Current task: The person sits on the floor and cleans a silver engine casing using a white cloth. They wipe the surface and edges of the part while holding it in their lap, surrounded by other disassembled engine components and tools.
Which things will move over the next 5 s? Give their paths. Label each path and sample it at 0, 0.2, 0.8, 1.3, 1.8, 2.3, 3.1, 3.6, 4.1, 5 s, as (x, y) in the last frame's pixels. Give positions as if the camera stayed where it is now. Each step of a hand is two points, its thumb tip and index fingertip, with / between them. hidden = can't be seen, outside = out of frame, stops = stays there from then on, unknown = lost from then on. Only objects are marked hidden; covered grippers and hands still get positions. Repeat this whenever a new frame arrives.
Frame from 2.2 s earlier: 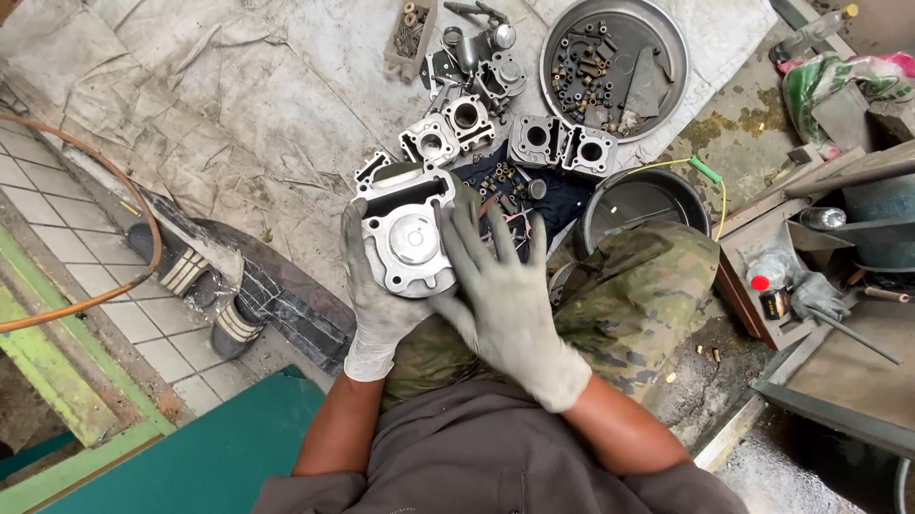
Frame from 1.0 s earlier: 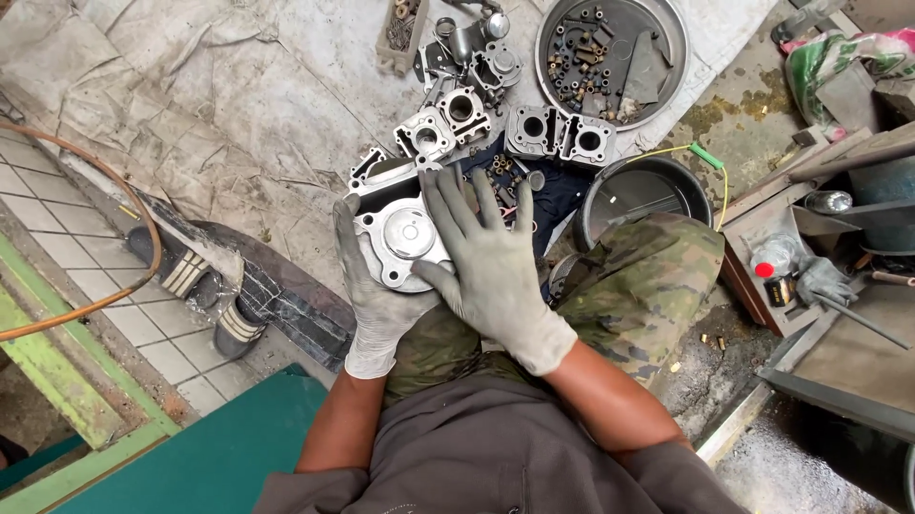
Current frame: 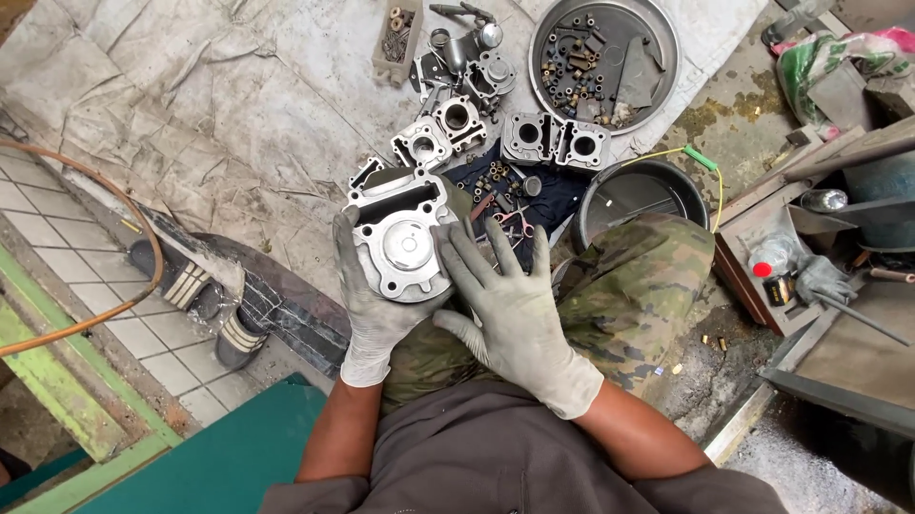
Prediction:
left hand: (456, 275)/(342, 220) (457, 280)/(348, 221) (449, 275)/(342, 223) (448, 276)/(334, 214) (442, 257)/(339, 210) (451, 290)/(337, 203) (447, 278)/(329, 213) (439, 252)/(342, 215) (459, 275)/(344, 220) (455, 265)/(338, 216)
right hand: (429, 322)/(443, 245) (413, 268)/(430, 189) (407, 285)/(424, 202) (400, 261)/(409, 186) (414, 275)/(413, 201) (417, 285)/(427, 205) (409, 288)/(429, 208) (447, 266)/(442, 246) (428, 303)/(441, 252) (412, 288)/(435, 215)

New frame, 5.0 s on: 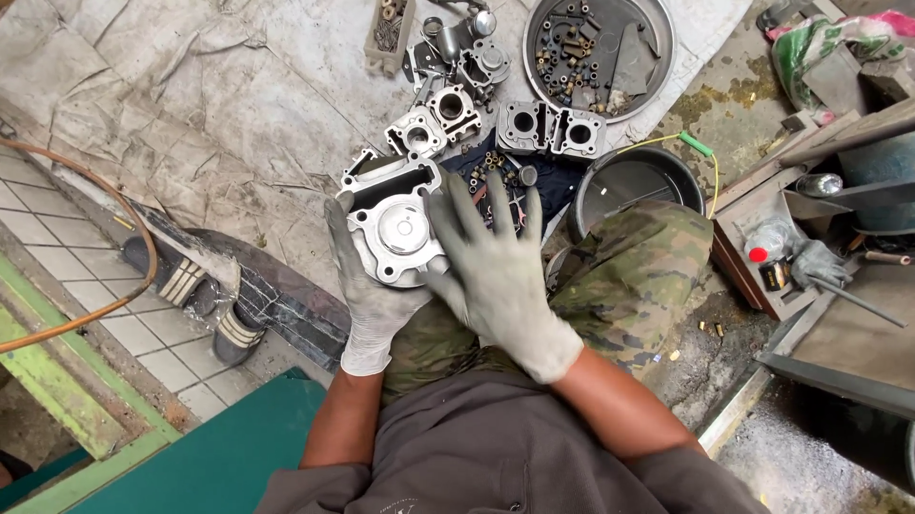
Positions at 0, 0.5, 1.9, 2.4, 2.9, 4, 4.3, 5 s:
left hand: (451, 253)/(332, 204) (423, 241)/(308, 200) (434, 256)/(323, 204) (431, 244)/(322, 199) (454, 278)/(321, 210) (442, 255)/(333, 198) (441, 242)/(309, 200) (445, 281)/(329, 207)
right hand: (408, 275)/(430, 202) (400, 259)/(417, 186) (392, 255)/(410, 182) (514, 250)/(509, 236) (513, 259)/(508, 246) (414, 247)/(418, 185) (418, 256)/(417, 197) (410, 287)/(430, 214)

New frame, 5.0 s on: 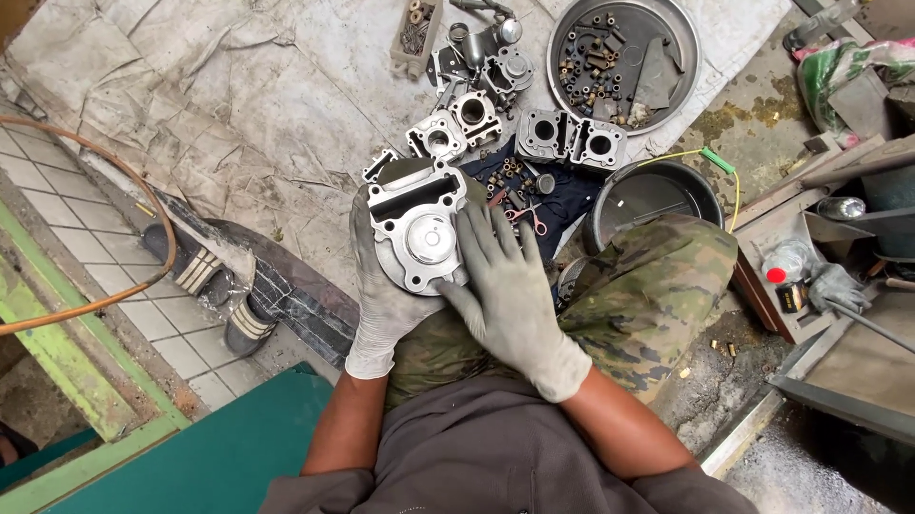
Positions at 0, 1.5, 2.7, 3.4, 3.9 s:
small dark gray sanding pad: hidden hidden (427, 153) (456, 230) (473, 275)
left hand: (467, 284)/(358, 204) (420, 296)/(360, 188) (455, 287)/(371, 248) (450, 256)/(365, 204) (445, 255)/(365, 205)
right hand: (434, 288)/(457, 217) (468, 163)/(448, 149) (425, 139)/(414, 157) (467, 172)/(451, 151) (483, 288)/(471, 268)

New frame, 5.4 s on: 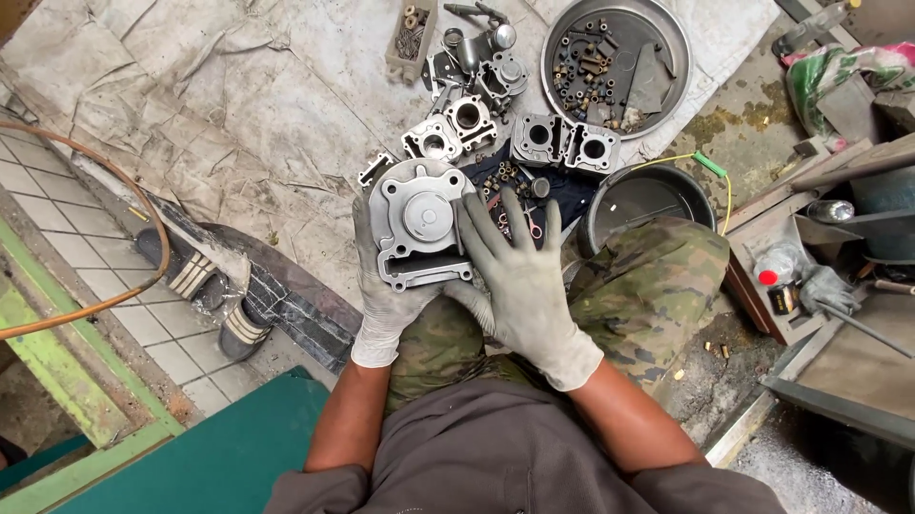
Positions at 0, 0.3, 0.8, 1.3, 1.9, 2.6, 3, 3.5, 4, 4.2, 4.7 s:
left hand: (425, 257)/(346, 207) (428, 255)/(351, 204) (439, 225)/(372, 189) (440, 279)/(358, 212) (367, 223)/(392, 198) (383, 232)/(376, 192) (367, 214)/(388, 186) (412, 249)/(372, 193) (450, 262)/(342, 202) (448, 269)/(345, 208) (436, 266)/(354, 201)
right hand: (439, 292)/(458, 213) (426, 240)/(443, 161) (433, 262)/(451, 179) (434, 286)/(455, 204) (436, 277)/(458, 199) (431, 261)/(453, 175) (422, 240)/(439, 160) (427, 244)/(444, 163) (426, 279)/(451, 193) (418, 295)/(446, 200) (415, 254)/(443, 162)

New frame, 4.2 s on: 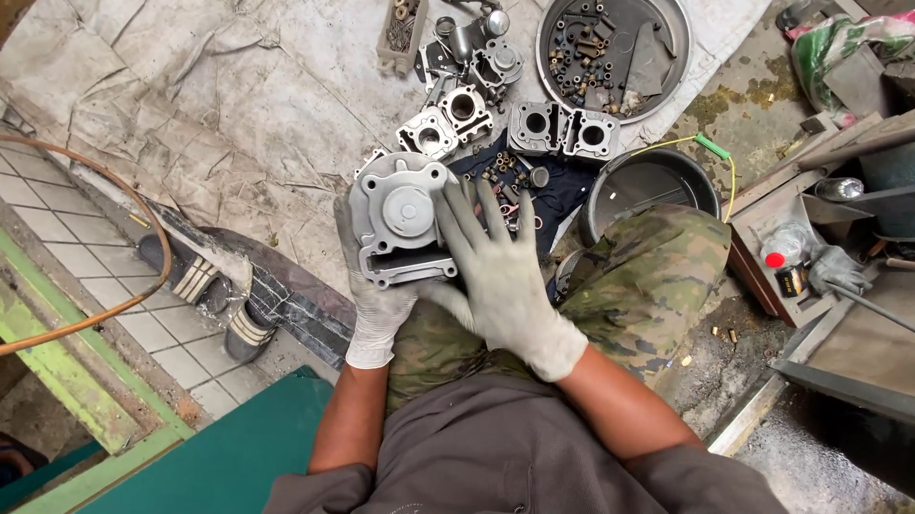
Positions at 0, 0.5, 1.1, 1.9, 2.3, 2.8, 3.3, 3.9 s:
silver engine cylinder block with piston: (405, 221) (409, 221) (413, 221) (423, 220) (417, 218) (416, 221) (420, 217) (419, 227)
small dark gray sanding pad: hidden hidden (439, 191) hidden hidden hidden hidden (457, 224)
left hand: (443, 268)/(337, 211) (431, 265)/(347, 203) (423, 224)/(376, 191) (392, 230)/(383, 193) (395, 233)/(375, 192) (407, 238)/(371, 192) (417, 245)/(363, 195) (402, 250)/(398, 181)
right hand: (411, 297)/(436, 200) (405, 257)/(431, 161) (416, 266)/(437, 178) (415, 217)/(428, 135) (416, 233)/(434, 148) (416, 236)/(435, 155) (416, 238)/(442, 155) (432, 305)/(456, 223)

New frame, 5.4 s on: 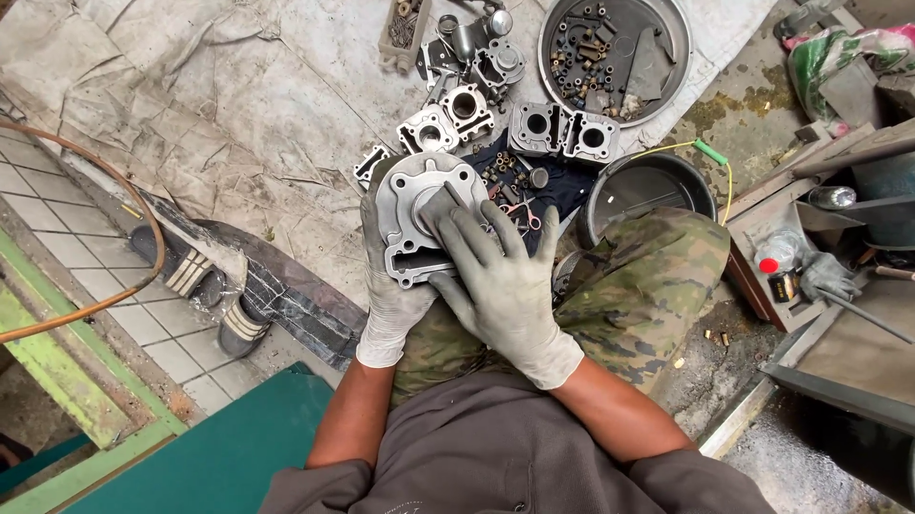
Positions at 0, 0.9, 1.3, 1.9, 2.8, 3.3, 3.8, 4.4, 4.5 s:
small dark gray sanding pad: (437, 211) (408, 192) (417, 189) (437, 196) (466, 206) (474, 234) (478, 215) hidden hidden
left hand: (446, 260)/(370, 203) (394, 273)/(357, 226) (379, 268)/(358, 225) (386, 224)/(385, 183) (455, 263)/(343, 209) (459, 250)/(364, 198) (457, 253)/(354, 204) (451, 264)/(357, 192) (436, 274)/(348, 187)
right hand: (431, 275)/(441, 222) (393, 253)/(409, 174) (397, 254)/(419, 170) (399, 273)/(414, 189) (438, 258)/(468, 187) (449, 291)/(473, 218) (454, 264)/(476, 195) (446, 214)/(454, 148) (447, 213)/(455, 155)

